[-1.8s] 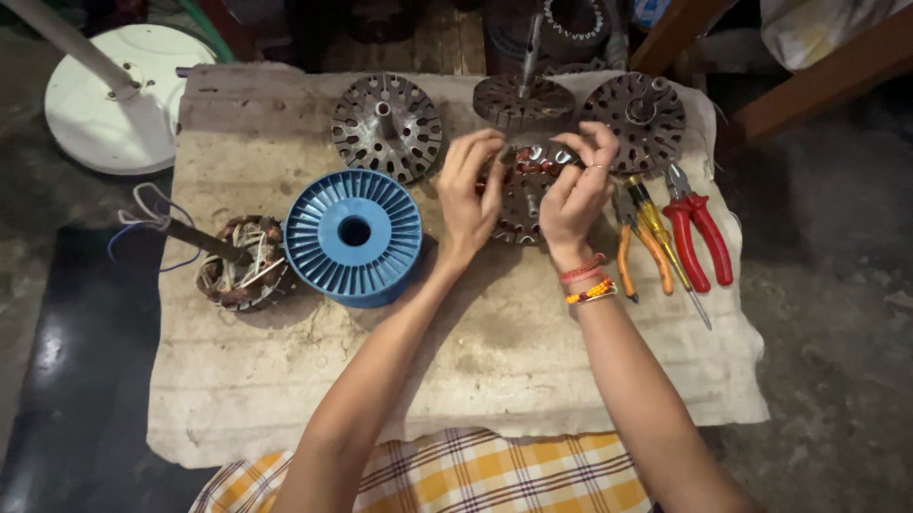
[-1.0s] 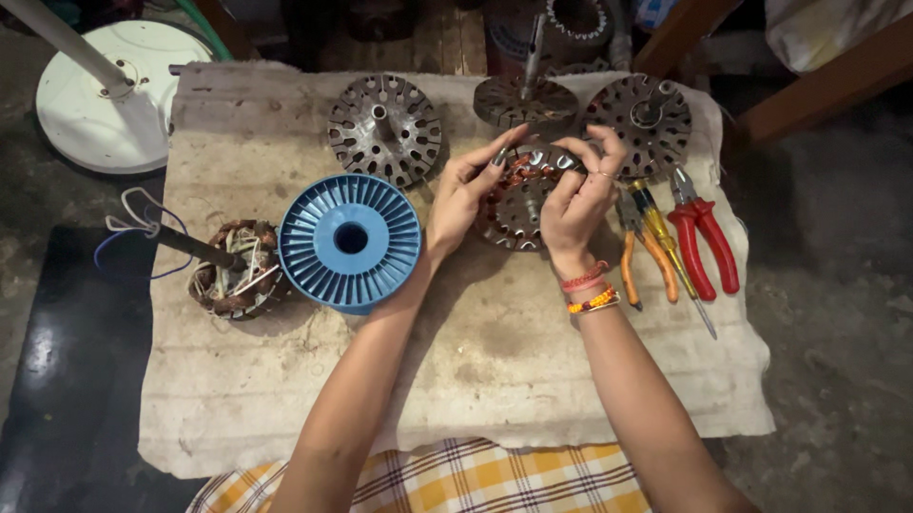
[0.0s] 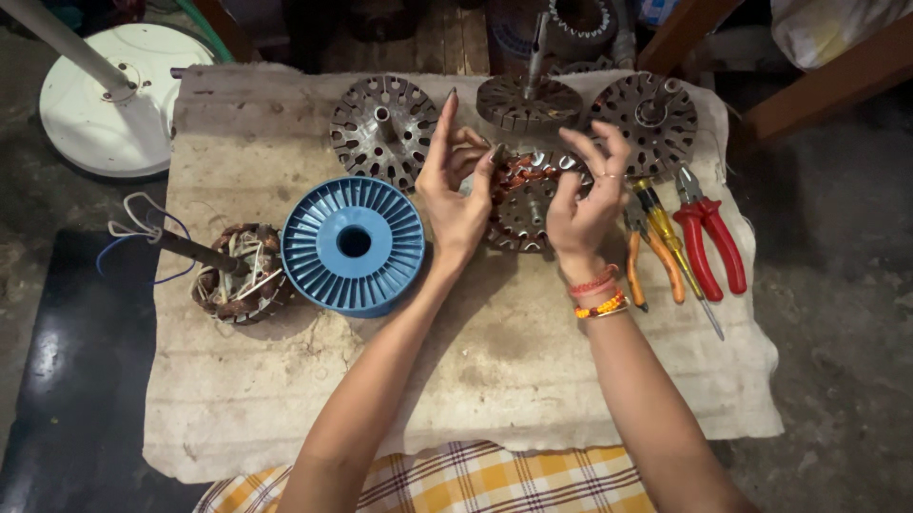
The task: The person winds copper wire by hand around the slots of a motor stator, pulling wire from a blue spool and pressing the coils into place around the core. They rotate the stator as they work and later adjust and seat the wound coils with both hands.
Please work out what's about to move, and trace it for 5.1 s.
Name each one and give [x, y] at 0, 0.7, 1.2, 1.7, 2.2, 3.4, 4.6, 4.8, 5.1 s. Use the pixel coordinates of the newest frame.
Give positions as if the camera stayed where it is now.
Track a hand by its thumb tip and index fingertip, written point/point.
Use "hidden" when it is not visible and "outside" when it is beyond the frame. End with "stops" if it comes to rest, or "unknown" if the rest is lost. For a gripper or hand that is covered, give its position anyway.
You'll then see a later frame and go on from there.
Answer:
left hand: [490, 152]/[449, 89] [509, 169]/[478, 95] [502, 164]/[466, 91] [486, 174]/[446, 84] [458, 128]/[437, 79] [517, 187]/[527, 133] [494, 157]/[495, 152] [491, 161]/[494, 150] [501, 177]/[499, 168]
right hand: [576, 167]/[593, 122] [555, 154]/[574, 122] [534, 170]/[568, 125] [535, 170]/[568, 129] [539, 166]/[561, 133] [549, 173]/[578, 119] [538, 170]/[575, 118] [532, 167]/[575, 117] [551, 154]/[579, 117]

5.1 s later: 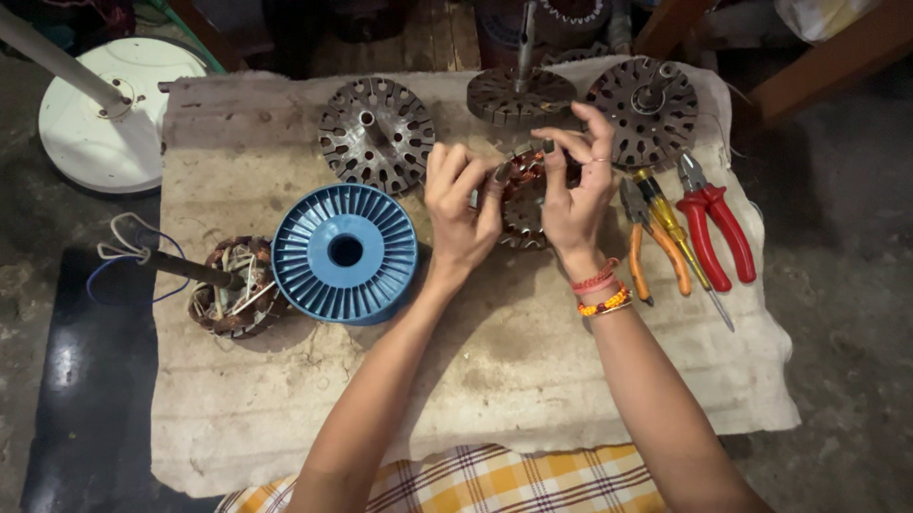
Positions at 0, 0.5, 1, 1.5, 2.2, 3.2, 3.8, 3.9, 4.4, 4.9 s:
left hand: [499, 172]/[496, 163] [541, 204]/[544, 154] [528, 189]/[495, 100] [492, 156]/[433, 83] [466, 157]/[418, 103] [447, 151]/[436, 145] [508, 180]/[511, 136] [507, 179]/[513, 134] [479, 140]/[468, 93] [470, 146]/[431, 91]
right hand: [549, 146]/[575, 106] [552, 145]/[585, 107] [550, 144]/[580, 109] [549, 143]/[571, 106] [528, 163]/[559, 114] [555, 141]/[552, 126] [549, 153]/[545, 133] [558, 156]/[553, 131] [561, 166]/[550, 136] [527, 169]/[534, 141]

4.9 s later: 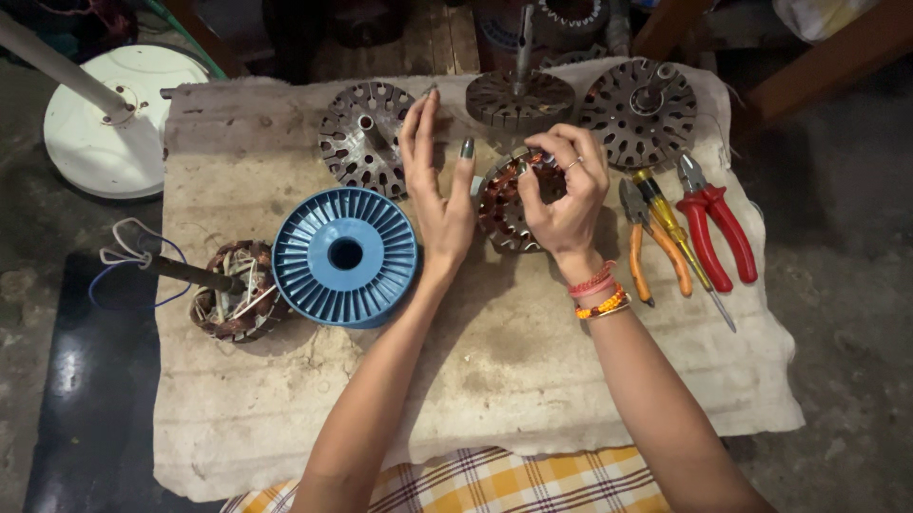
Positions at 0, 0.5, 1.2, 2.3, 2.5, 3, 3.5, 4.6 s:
left hand: [470, 149]/[431, 94] [494, 168]/[492, 143] [494, 186]/[504, 125] [506, 197]/[520, 113] [510, 203]/[524, 116] [513, 207]/[516, 110] [511, 200]/[500, 95] [473, 151]/[393, 91]
right hand: [527, 171]/[534, 144] [529, 171]/[535, 142] [542, 156]/[542, 139] [565, 168]/[550, 154] [567, 170]/[550, 149] [567, 172]/[548, 130] [567, 174]/[547, 130] [550, 170]/[537, 135]

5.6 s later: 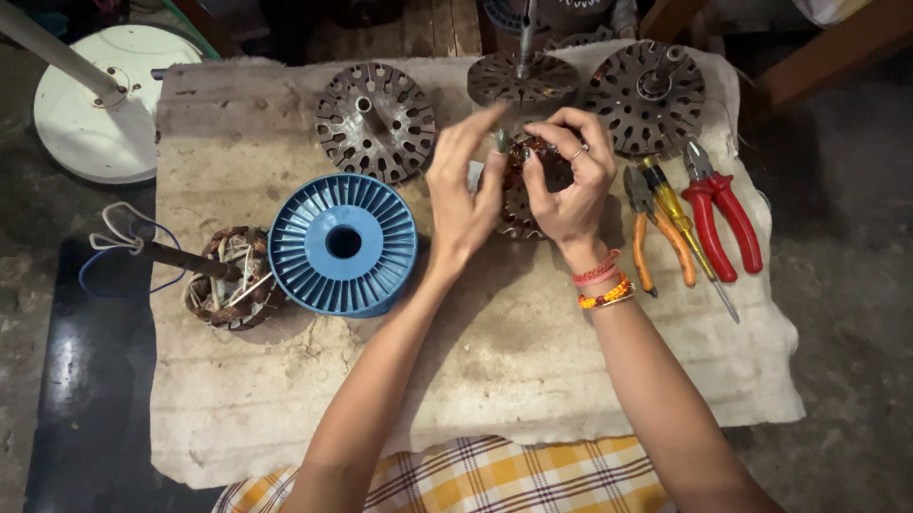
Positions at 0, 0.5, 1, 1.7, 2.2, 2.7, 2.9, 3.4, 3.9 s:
thin copper wire strand: hidden [528, 141] [543, 137] [524, 128] [522, 128] [523, 131] [525, 127] [540, 105] hidden
left hand: [492, 150]/[484, 105] [506, 159]/[520, 138] [514, 155]/[518, 131] [502, 144]/[507, 123] [506, 145]/[521, 141] [502, 142]/[517, 119] [504, 141]/[519, 117] [519, 155]/[533, 130] [522, 169]/[524, 107]
right hand: [530, 156]/[533, 127] [535, 154]/[535, 124] [560, 127]/[569, 126] [563, 143]/[550, 115] [546, 151]/[534, 108] [541, 151]/[543, 116] [549, 139]/[550, 119] [562, 127]/[565, 127] [577, 147]/[565, 110]

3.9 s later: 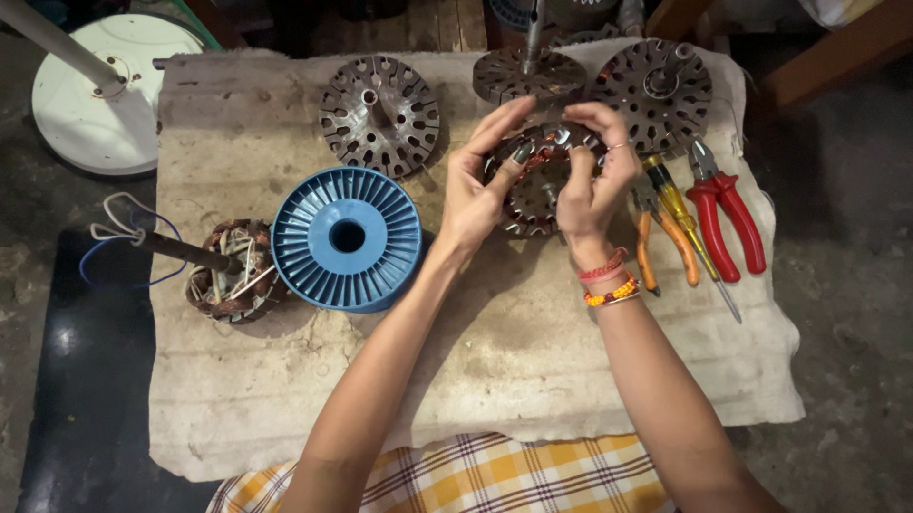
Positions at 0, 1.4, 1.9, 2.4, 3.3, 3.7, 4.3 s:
left hand: [525, 166]/[528, 104] [515, 166]/[526, 102] [504, 173]/[511, 89] [505, 166]/[501, 87] [523, 171]/[523, 96] [525, 175]/[526, 94] [522, 186]/[522, 87]
right hand: [581, 145]/[569, 108] [541, 150]/[543, 139] [534, 153]/[537, 131] [554, 134]/[554, 120] [575, 126]/[576, 112] [561, 133]/[560, 105] [549, 157]/[537, 108]

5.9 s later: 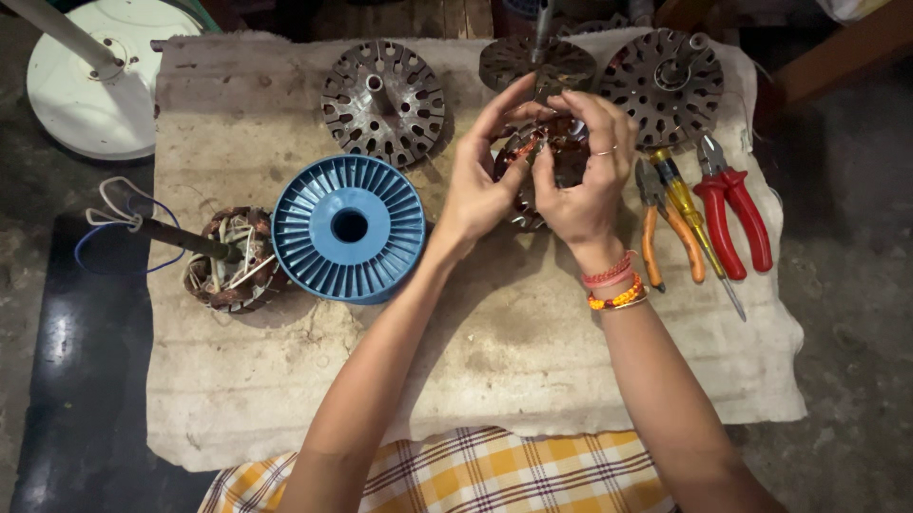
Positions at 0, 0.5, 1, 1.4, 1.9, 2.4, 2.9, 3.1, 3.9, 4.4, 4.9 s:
thin copper wire strand: [545, 103] [547, 93] [563, 100] [565, 105] [567, 100] [560, 89] [537, 107] [516, 107] [530, 112] [503, 133] hidden
left hand: [528, 159]/[530, 77] [525, 166]/[525, 76] [531, 163]/[523, 74] [538, 152]/[523, 81] [537, 150]/[527, 82] [532, 150]/[531, 82] [532, 155]/[527, 83] [534, 155]/[522, 82] [530, 155]/[515, 90] [479, 127]/[488, 136] [473, 122]/[462, 126]
right hand: [548, 145]/[568, 96] [565, 131]/[578, 105] [594, 123]/[615, 94] [592, 120]/[617, 88] [588, 115]/[595, 86] [576, 121]/[580, 88] [556, 132]/[560, 100] [552, 134]/[558, 103] [545, 137]/[560, 91] [597, 212]/[559, 194] [626, 296]/[569, 306]

